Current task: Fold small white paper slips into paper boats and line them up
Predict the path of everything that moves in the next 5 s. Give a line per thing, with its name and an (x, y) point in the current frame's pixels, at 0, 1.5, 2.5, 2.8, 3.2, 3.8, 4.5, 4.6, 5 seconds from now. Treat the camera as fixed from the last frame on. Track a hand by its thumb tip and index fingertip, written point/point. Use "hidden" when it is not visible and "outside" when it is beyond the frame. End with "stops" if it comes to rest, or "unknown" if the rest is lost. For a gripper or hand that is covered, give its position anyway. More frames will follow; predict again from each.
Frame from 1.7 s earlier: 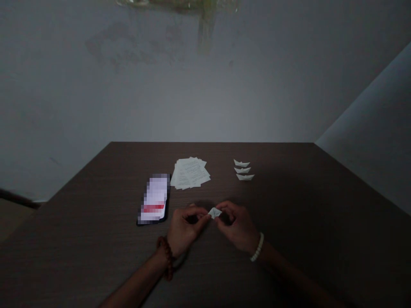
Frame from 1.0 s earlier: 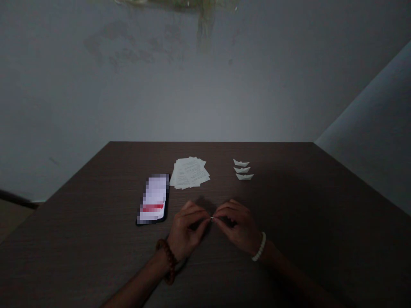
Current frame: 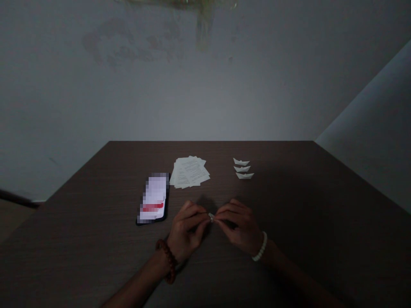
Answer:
right hand: (218, 219)/(215, 222) (226, 216)/(220, 213) (215, 216)/(215, 219) (216, 220)/(214, 219) (221, 219)/(215, 218) (217, 218)/(215, 218) (218, 219)/(217, 222) stops

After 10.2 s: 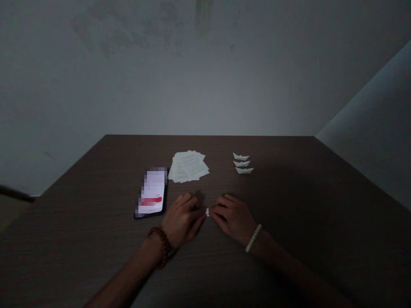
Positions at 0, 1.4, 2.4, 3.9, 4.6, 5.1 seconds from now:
left hand: (203, 215)/(206, 215) (204, 223)/(201, 228) (205, 222)/(202, 227) (203, 208)/(202, 218) (205, 209)/(203, 219) (208, 212)/(205, 219)
right hand: (211, 214)/(211, 216) (214, 225)/(207, 215) (223, 217)/(218, 215) (216, 213)/(212, 203) (216, 210)/(213, 208) (218, 210)/(215, 212)

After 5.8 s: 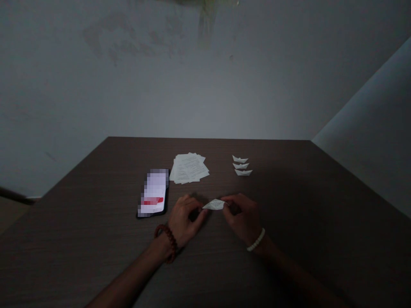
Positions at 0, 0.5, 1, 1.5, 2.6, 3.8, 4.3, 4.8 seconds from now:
folded white paper boat: (215, 204) (213, 207) (210, 208) (210, 208) (211, 211) (209, 213) (209, 213) (207, 218)
left hand: (207, 209)/(206, 213) (207, 208)/(206, 214) (204, 209)/(202, 215) (203, 207)/(199, 216) (206, 210)/(204, 209) (206, 209)/(201, 221) (205, 210)/(200, 221) (205, 206)/(204, 210)
right hand: (227, 204)/(221, 202) (223, 208)/(219, 208) (220, 210)/(218, 212) (219, 212)/(214, 210) (217, 209)/(222, 216) (213, 211)/(216, 218) (213, 209)/(216, 217) (211, 213)/(214, 219)

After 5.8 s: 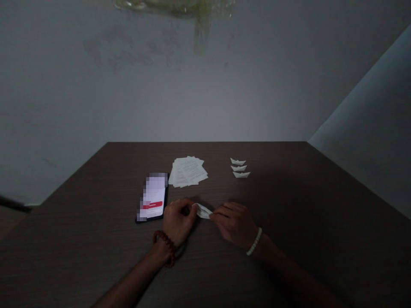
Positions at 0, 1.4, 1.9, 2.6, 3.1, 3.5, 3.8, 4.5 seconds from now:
folded white paper boat: (204, 211) (243, 182) stops
left hand: (197, 205)/(196, 210) (200, 208)/(201, 213) (200, 209)/(200, 213) (199, 180)/(195, 174) (199, 179)/(193, 171) (197, 179)/(191, 171) (194, 179)/(191, 173) (193, 180)/(192, 183)
right hand: (215, 219)/(211, 220) (255, 181)/(250, 181) (257, 180)/(252, 178) (221, 215)/(217, 207) (221, 215)/(217, 208) (221, 214)/(217, 208) (221, 214)/(217, 208) (224, 210)/(218, 204)

